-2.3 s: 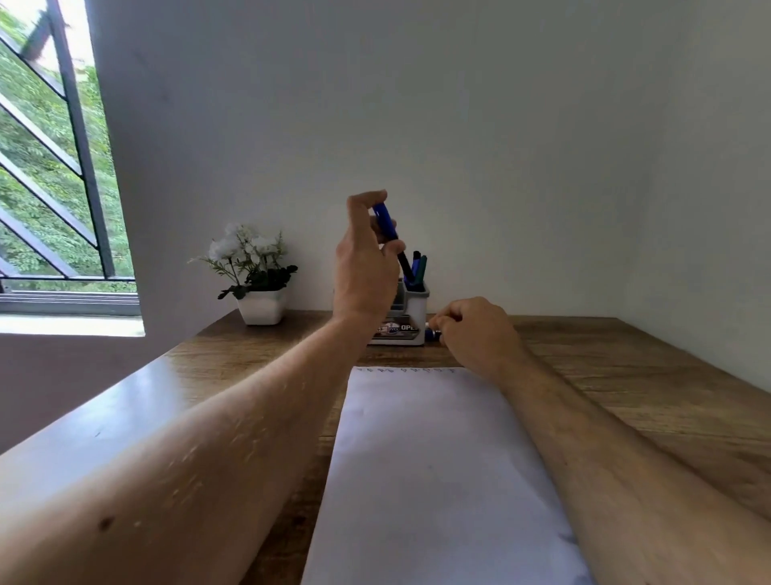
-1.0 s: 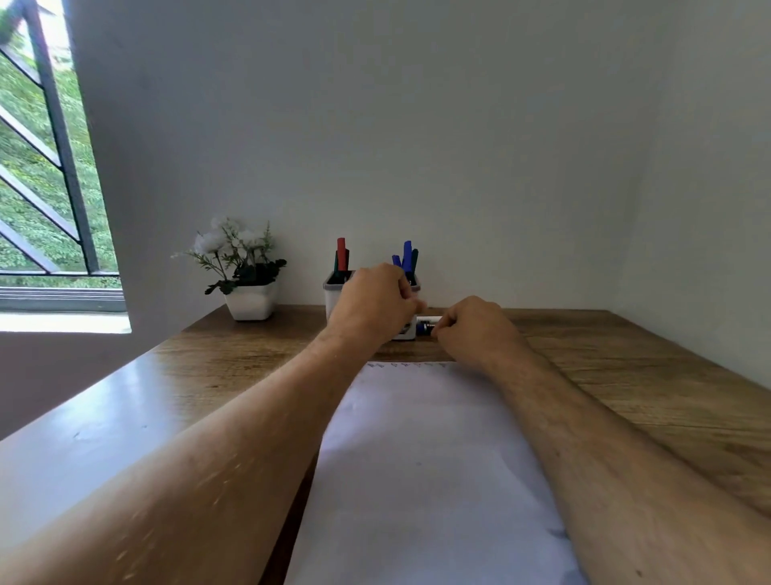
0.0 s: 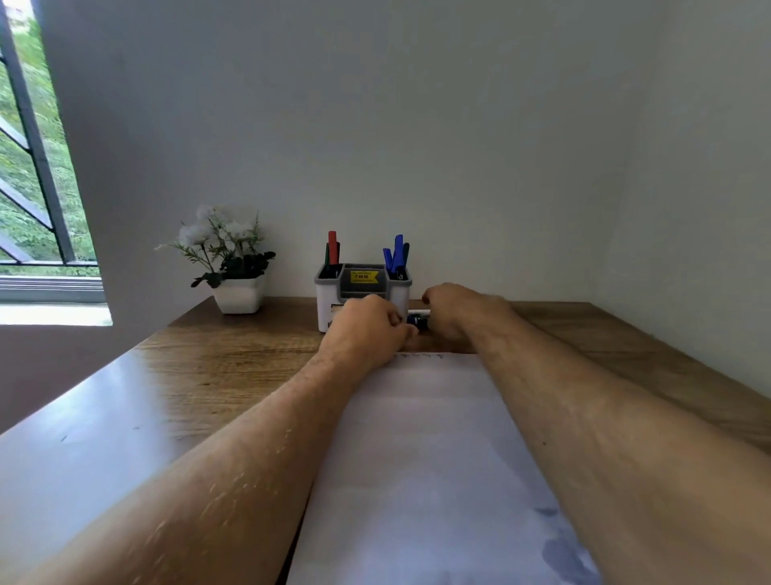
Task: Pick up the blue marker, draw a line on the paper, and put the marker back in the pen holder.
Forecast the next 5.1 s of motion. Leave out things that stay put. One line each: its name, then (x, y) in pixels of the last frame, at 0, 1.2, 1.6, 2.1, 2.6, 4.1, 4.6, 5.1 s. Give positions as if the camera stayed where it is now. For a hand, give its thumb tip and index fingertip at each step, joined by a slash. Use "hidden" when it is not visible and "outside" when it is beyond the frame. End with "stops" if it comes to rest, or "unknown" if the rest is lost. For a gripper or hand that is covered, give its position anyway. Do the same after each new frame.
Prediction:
blue marker with black and white barrel: (420, 321) (431, 348) (435, 317) (438, 286) (422, 300) (448, 300) (476, 291) (478, 315)
left hand: (413, 327)/(399, 334) (391, 317)/(383, 330) (390, 307)/(391, 311) (415, 307)/(432, 306) (397, 273)/(406, 269) (388, 293)/(416, 295) (432, 381)/(420, 363) (438, 381)/(427, 361)
right hand: (433, 322)/(429, 308) (440, 345)/(425, 340) (419, 306)/(415, 298) (443, 278)/(445, 266) (409, 301)/(407, 318) (437, 287)/(440, 277) (455, 302)/(449, 304) (454, 326)/(457, 342)

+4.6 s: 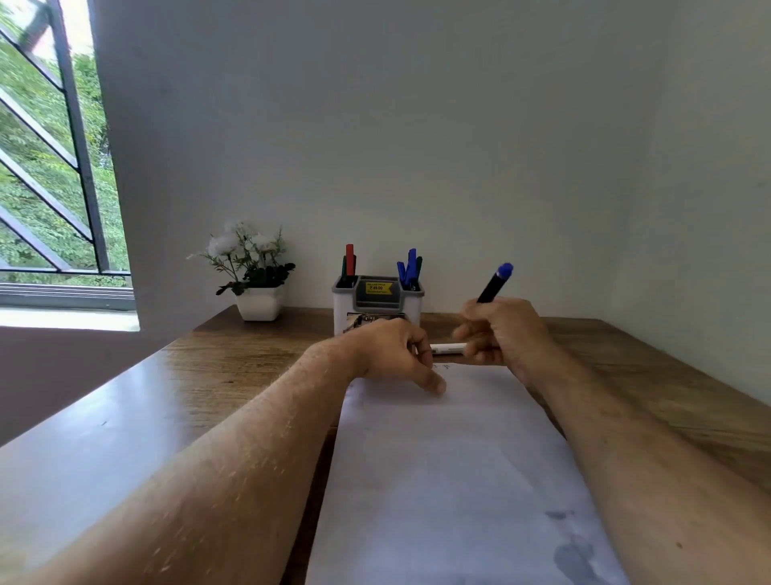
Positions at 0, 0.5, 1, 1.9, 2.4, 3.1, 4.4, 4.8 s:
blue marker with black and white barrel: (485, 300) (488, 323) (487, 328) (497, 316) (472, 307) (439, 300) (407, 289) (381, 227)
left hand: (443, 386)/(432, 369) (448, 386)/(438, 367) (449, 386)/(439, 368) (437, 354)/(437, 350) (403, 297)/(410, 286) (395, 286)/(406, 290) (410, 277)/(387, 241) (378, 214)/(376, 182)
right hand: (465, 310)/(460, 313) (464, 334)/(467, 350) (465, 336)/(467, 352) (472, 321)/(477, 332) (454, 305)/(449, 306) (462, 292)/(444, 297) (428, 300)/(425, 312) (413, 324)/(415, 333)

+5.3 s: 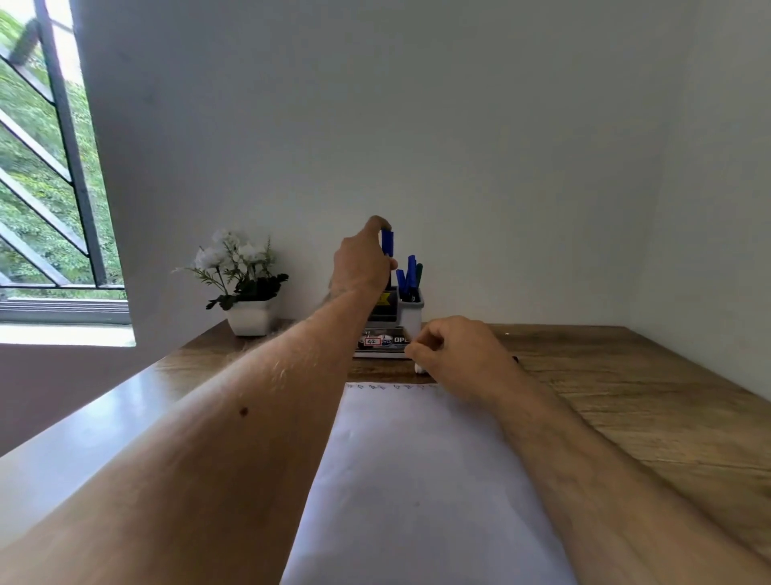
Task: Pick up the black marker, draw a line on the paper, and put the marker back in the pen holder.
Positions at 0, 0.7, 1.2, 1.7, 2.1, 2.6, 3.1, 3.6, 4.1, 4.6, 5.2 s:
blue marker with black and white barrel: (388, 259) (370, 273) (354, 285) stops
black marker with white barrel: (420, 368) (444, 382) (428, 331) (396, 340) (400, 345) (395, 343) (421, 343) (475, 311) (501, 349) (501, 356) (498, 357)
left hand: (388, 253)/(388, 226) (384, 274)/(393, 258) (388, 310)/(392, 294) (395, 335)/(403, 313) (406, 307)/(410, 312) (405, 300)/(412, 309) (376, 289)/(384, 296) (421, 347)/(433, 342) (475, 404)/(457, 384) (475, 406)/(463, 391) (455, 397)/(464, 389)
right hand: (405, 342)/(410, 350) (456, 373)/(438, 362) (441, 306)/(435, 294) (440, 323)/(450, 319) (413, 330)/(413, 352) (415, 315)/(429, 354) (430, 310)/(435, 356) (493, 318)/(474, 304) (482, 342)/(488, 355) (482, 351)/(491, 361) (483, 349)/(490, 361)

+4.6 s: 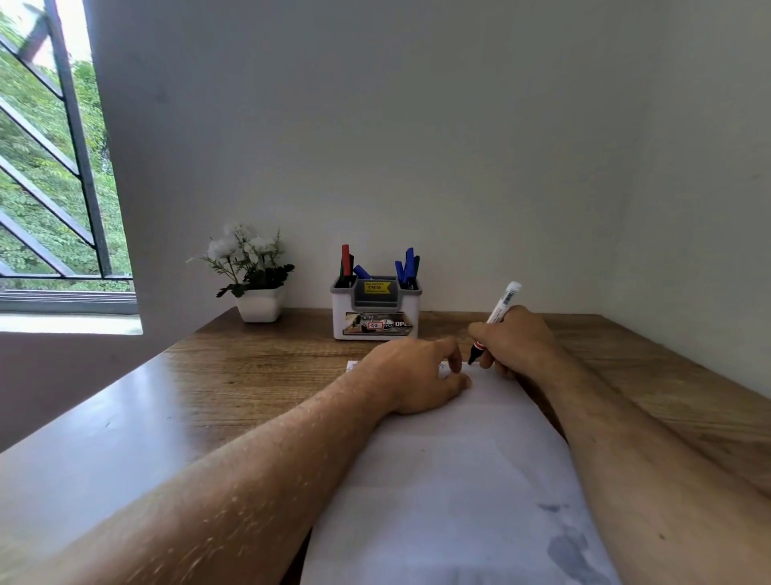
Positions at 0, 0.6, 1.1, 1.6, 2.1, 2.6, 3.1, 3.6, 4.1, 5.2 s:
black marker with white barrel: (495, 321) (494, 322) (504, 316) (474, 304) (443, 298) (433, 294) (425, 300) (420, 302) (397, 287) (387, 254)
left hand: (470, 377)/(458, 366) (452, 370)/(459, 364) (456, 367)/(458, 360) (399, 302)/(401, 299) (372, 287)/(387, 291) (376, 283)/(394, 286) (380, 284)/(384, 285) (383, 286)/(383, 285) (392, 272)/(365, 247) (375, 242)/(384, 224)
right hand: (475, 331)/(482, 340) (476, 330)/(481, 341) (484, 321)/(494, 328) (460, 301)/(456, 306) (460, 290)/(446, 297) (454, 290)/(452, 294) (436, 304)/(438, 305) (430, 303)/(436, 314) (429, 293)/(430, 321) (411, 310)/(435, 342)

